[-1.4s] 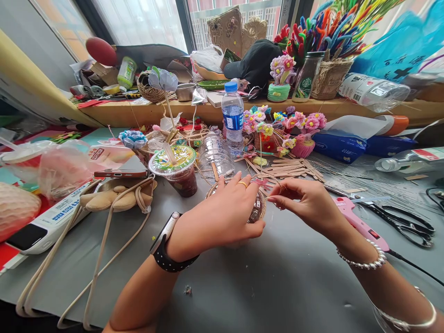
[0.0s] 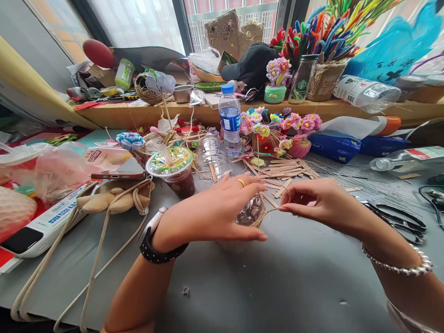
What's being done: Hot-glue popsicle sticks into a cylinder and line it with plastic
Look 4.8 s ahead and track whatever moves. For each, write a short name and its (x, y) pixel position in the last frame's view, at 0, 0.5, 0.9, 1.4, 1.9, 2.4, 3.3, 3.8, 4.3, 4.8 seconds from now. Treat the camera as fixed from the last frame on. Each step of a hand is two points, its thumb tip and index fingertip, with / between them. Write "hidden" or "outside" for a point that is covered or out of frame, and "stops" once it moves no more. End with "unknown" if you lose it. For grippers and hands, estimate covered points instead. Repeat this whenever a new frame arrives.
pink hot glue gun: (342, 211) (342, 211) (342, 211) (342, 211) (342, 211) (342, 211) (338, 209) (343, 196) (334, 208) (330, 210)
left hand: (263, 240)/(266, 191) (254, 230)/(271, 191) (264, 224)/(272, 188) (264, 225)/(271, 190) (274, 218)/(279, 193) (297, 214)/(292, 205) (281, 204)/(282, 199) (274, 205)/(276, 207) (266, 211)/(262, 212) (265, 211)/(262, 212)
right hand: (281, 210)/(287, 212) (284, 215)/(291, 218) (283, 213)/(291, 217) (280, 212)/(288, 216) (289, 207)/(285, 208) (311, 191)/(305, 195) (332, 219)/(348, 226) (334, 209)/(347, 210) (320, 218)/(334, 214) (320, 222)/(327, 217)

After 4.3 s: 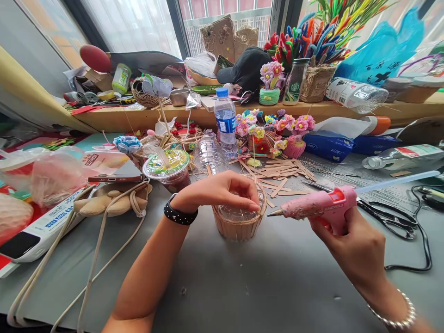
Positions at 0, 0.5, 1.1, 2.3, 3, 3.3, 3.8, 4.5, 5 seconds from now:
pink hot glue gun: (325, 205) (321, 207) (321, 207) (326, 204) (327, 202) (328, 201) (326, 199) (325, 194) (323, 192)
right hand: (312, 215)/(326, 212) (312, 220)/(319, 214) (313, 220)/(319, 216) (317, 216)/(327, 217) (317, 215)/(325, 206) (317, 215)/(326, 206) (317, 213)/(326, 202) (314, 209)/(325, 209) (314, 206)/(324, 206)

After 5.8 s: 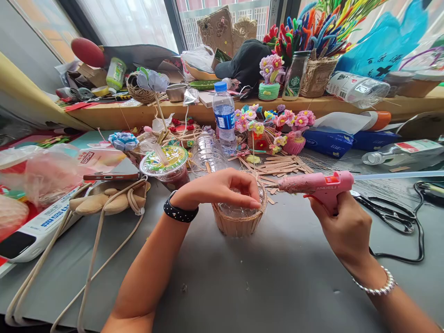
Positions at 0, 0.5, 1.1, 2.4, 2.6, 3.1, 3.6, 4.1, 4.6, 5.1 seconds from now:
popsicle-stick basket with clear plastic liner: (239, 214) (239, 214) (239, 214) (239, 214) (239, 214) (241, 211) (242, 204) stops
pink hot glue gun: (321, 185) (318, 183) (314, 180) (332, 204) (319, 205) stops
thin jute twine: (261, 209) (261, 209) (261, 209) (262, 206) (263, 204) (263, 203) (269, 212) (268, 207) (268, 204) (268, 201)
left hand: (260, 207)/(255, 209) (260, 208)/(257, 208) (259, 208)/(256, 209) (261, 203)/(263, 204) (263, 203)/(269, 202) (260, 211)/(258, 187) (254, 228)/(244, 179) (249, 224)/(244, 178) stops
right hand: (313, 198)/(320, 195) (313, 196)/(320, 188) (306, 193)/(315, 189) (326, 206)/(340, 211) (306, 203)/(309, 201) (265, 201)/(270, 207) (280, 207)/(288, 210) (273, 203)/(282, 203) (271, 201)/(278, 203) (272, 199)/(277, 198)

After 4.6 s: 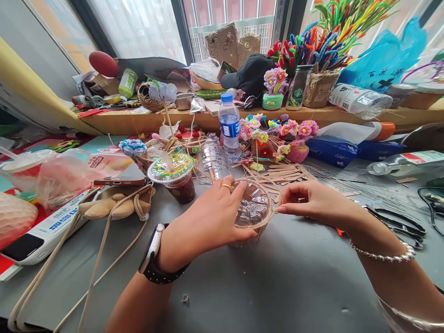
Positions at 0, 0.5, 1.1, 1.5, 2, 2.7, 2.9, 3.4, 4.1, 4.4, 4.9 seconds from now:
thin jute twine: (273, 213) (273, 211) (274, 204) (273, 200) (271, 197) (273, 195) (274, 194) (271, 209) stops
left hand: (254, 234)/(250, 187) (253, 231)/(249, 189) (252, 232)/(252, 191) (252, 231)/(250, 190) (252, 232)/(250, 190) (280, 231)/(262, 186) (275, 226)/(263, 185) (248, 242)/(266, 192) (260, 254)/(262, 200) (260, 253)/(262, 200) (262, 253)/(265, 193)
right hand: (277, 211)/(284, 212) (277, 208)/(282, 207) (278, 202)/(283, 204) (276, 197)/(281, 200) (272, 195)/(278, 197) (274, 193)/(278, 195) (275, 192)/(279, 195) (275, 211)/(279, 209) (271, 208)/(276, 207) stops

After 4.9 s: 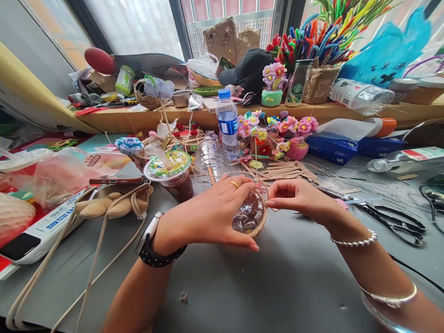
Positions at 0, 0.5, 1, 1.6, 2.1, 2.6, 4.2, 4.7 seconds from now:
popsicle-stick basket with clear plastic liner: (243, 216) (241, 205) (243, 212) (244, 209) (248, 209) (246, 210) (240, 215) (240, 215)
pink hot glue gun: (339, 203) (339, 203) (339, 203) hidden hidden hidden (330, 211) (324, 194)
left hand: (259, 252)/(263, 192) (256, 234)/(253, 243) (263, 236)/(242, 187) (237, 234)/(251, 184) (271, 222)/(264, 172) (269, 218)/(267, 182) (268, 189)/(264, 195) (268, 195)/(258, 199)
right hand: (268, 207)/(272, 205) (268, 206)/(272, 205) (269, 195)/(273, 196) (273, 208)/(277, 207) (274, 205)/(280, 207) (270, 203)/(276, 205) (329, 217)/(345, 227) (317, 207)/(330, 201)

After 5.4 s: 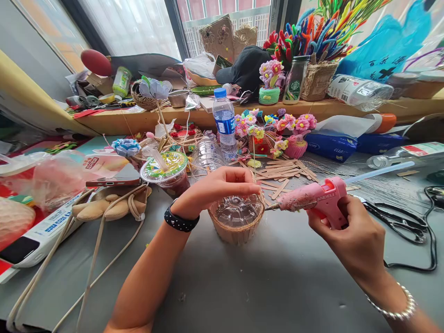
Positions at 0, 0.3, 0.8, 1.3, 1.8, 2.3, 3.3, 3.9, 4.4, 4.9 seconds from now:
pink hot glue gun: (319, 197) (318, 197) (321, 198) (322, 197) (323, 195) (323, 193) (322, 190) (320, 188) (318, 187) (315, 185)
right hand: (309, 211)/(327, 202) (308, 211)/(327, 204) (311, 212)/(330, 206) (312, 211)/(333, 206) (313, 209)/(335, 205) (311, 207)/(334, 203) (309, 204)/(332, 200) (309, 203)/(329, 199) (305, 202)/(326, 197) (304, 199)/(325, 196)

